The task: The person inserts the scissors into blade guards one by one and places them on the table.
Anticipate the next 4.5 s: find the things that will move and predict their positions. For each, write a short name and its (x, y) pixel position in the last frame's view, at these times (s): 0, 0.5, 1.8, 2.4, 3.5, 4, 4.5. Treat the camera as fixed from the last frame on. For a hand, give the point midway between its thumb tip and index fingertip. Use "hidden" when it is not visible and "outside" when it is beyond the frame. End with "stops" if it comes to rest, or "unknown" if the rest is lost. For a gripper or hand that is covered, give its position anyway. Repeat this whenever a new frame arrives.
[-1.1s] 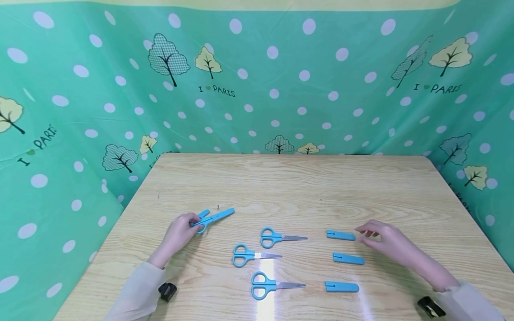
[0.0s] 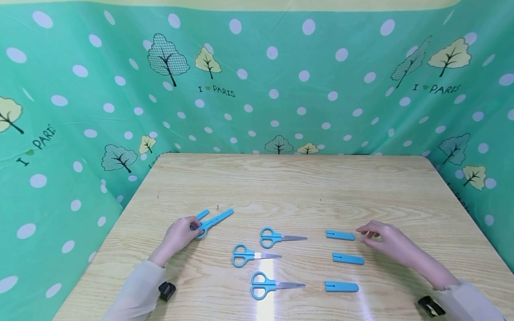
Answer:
left hand: (197, 231) (196, 232) (233, 232) (253, 235) (267, 241) stops
right hand: (358, 238) (358, 238) (344, 235) (338, 234) (335, 235) stops

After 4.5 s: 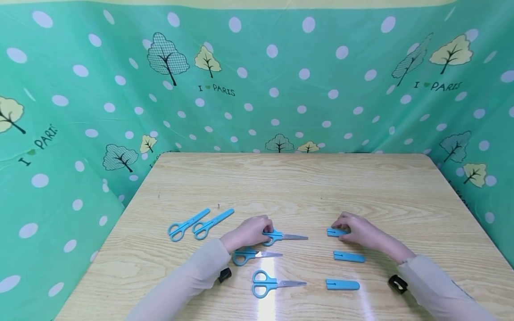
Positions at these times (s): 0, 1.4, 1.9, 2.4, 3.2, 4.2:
blue blade guard: (338, 233) (340, 230) (339, 230) (339, 232) (333, 236) (329, 239)
right hand: (334, 235) (335, 233) (334, 234) (332, 235) (328, 240) (324, 243)

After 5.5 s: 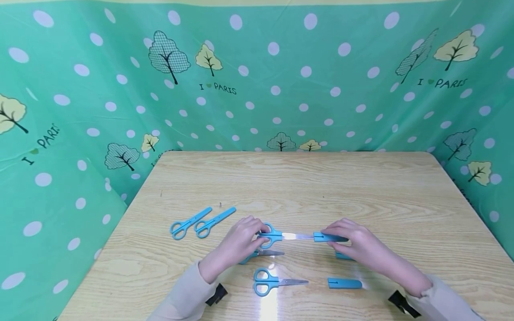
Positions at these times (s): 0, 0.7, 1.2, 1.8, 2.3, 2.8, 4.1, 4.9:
blue-handled scissors: (283, 235) (286, 238) (289, 239) (293, 240) stops
blue blade guard: (330, 237) (326, 238) (322, 240) (319, 242) (319, 241) (317, 242) (316, 242) (308, 242)
left hand: (267, 239) (271, 240) (274, 241) (278, 242) (278, 242) (277, 244) (276, 244) (281, 246)
right hand: (325, 242) (319, 243) (315, 244) (312, 245) (312, 246) (311, 246) (313, 245) (309, 246)

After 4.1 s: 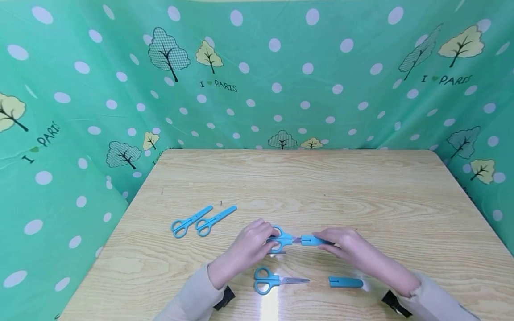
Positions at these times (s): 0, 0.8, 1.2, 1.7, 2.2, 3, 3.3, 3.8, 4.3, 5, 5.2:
blue-handled scissors: (292, 240) (295, 241) (296, 242) (294, 241) (285, 236) (265, 222) (260, 220) (254, 218) stops
blue blade guard: (316, 241) (309, 242) (309, 242) (311, 242) (301, 235) (281, 220) (275, 218) (269, 216) (266, 216) stops
left hand: (277, 243) (281, 245) (281, 246) (279, 245) (269, 239) (252, 227) (247, 225) (243, 224) stops
right hand: (314, 244) (310, 245) (310, 245) (311, 246) (321, 241) (336, 241) (340, 241) (347, 242) (351, 243) stops

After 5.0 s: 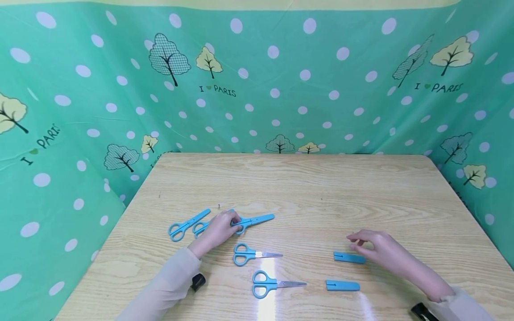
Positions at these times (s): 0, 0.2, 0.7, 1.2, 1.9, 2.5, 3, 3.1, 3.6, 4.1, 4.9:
left hand: (238, 227) (238, 228) (238, 228) (239, 228) (239, 240) (240, 251) (241, 256) stops
right hand: (347, 245) (348, 245) (348, 246) (348, 247) (349, 248) (344, 255) (342, 257) stops

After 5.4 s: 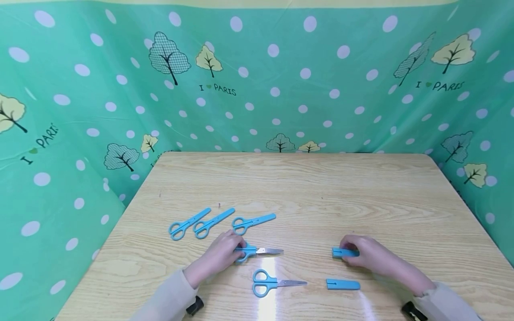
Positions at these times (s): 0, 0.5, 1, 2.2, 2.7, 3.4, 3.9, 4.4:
blue-handled scissors: (257, 251) (260, 247) (264, 246) (277, 246) (278, 246) (279, 246) (281, 247) (284, 247)
blue blade guard: (345, 252) (343, 249) (340, 248) (329, 248) (328, 248) (327, 248) (325, 248) (321, 249)
left hand: (242, 254) (247, 251) (250, 251) (262, 249) unknown
right hand: (339, 258) (335, 253) (332, 252) (321, 252) (320, 252) (318, 252) (315, 252) (312, 252)

